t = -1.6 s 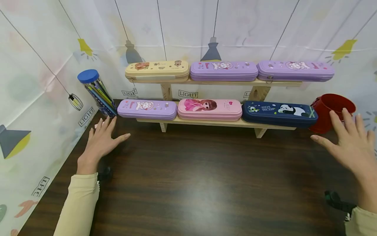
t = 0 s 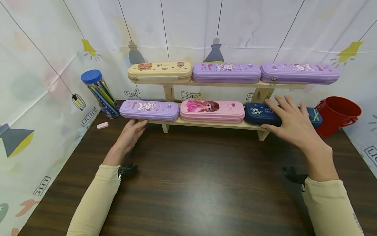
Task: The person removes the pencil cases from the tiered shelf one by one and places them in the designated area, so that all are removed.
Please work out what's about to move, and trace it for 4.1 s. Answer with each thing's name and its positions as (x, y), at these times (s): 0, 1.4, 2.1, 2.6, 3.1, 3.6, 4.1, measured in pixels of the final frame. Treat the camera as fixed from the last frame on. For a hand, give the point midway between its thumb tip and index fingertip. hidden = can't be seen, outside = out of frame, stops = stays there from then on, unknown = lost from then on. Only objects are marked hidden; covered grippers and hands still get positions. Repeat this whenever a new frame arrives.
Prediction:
navy panda pencil case: (283, 114) (300, 128) (328, 147) (350, 159) (364, 174) (367, 176) (366, 178)
right hand: (268, 114) (281, 122) (312, 132) (333, 139) (349, 152) (352, 154) (327, 137)

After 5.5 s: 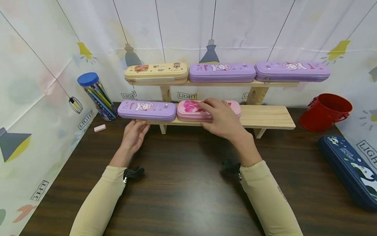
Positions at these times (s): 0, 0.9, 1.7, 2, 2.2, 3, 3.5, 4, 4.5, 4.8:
pink princess pencil case: (209, 110) (211, 117) (241, 135) (260, 143) (273, 150) (307, 164) (325, 170) stops
right hand: (206, 114) (201, 117) (227, 132) (244, 141) (255, 146) (292, 148) (310, 150) (314, 150) (294, 138) (274, 132)

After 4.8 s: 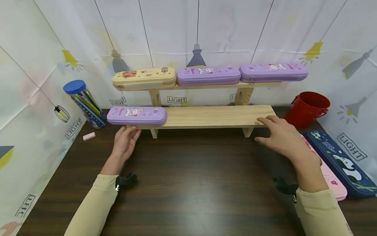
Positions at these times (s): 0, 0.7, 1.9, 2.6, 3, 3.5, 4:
purple cartoon pencil case: (137, 115) (137, 115) (136, 115) (153, 119) (167, 123) (191, 130) (216, 138)
right hand: (261, 130) (209, 121) (149, 118) (163, 120) (173, 124) (195, 130) (220, 137)

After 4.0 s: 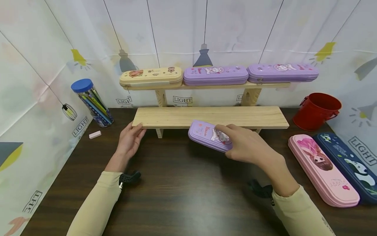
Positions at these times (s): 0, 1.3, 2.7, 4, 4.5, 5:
purple cartoon pencil case: (222, 139) (279, 167) (290, 166) stops
purple cartoon pencil case: (283, 72) (283, 72) (283, 72) (283, 72) (285, 73) (289, 77)
right hand: (226, 138) (272, 158) (289, 139) (277, 77) stops

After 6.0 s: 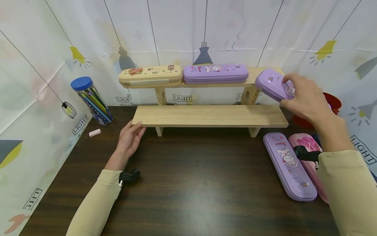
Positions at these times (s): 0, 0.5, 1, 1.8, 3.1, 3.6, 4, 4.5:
purple cartoon pencil case: (292, 93) (271, 113) (253, 127) (221, 152) (243, 167) (262, 168) (266, 168) (265, 169)
right hand: (283, 92) (264, 109) (248, 122) (217, 148) (238, 155) (258, 157) (262, 156) (247, 133)

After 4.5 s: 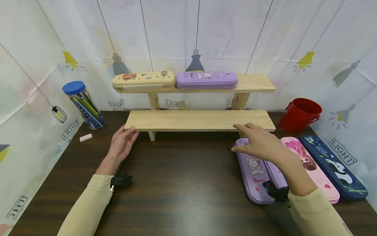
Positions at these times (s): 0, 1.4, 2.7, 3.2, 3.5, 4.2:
purple cartoon pencil case: (207, 79) (208, 80) (205, 114) (189, 134) (182, 149) (184, 161)
right hand: (237, 136) (206, 84) (203, 116) (187, 135) (180, 149) (178, 160)

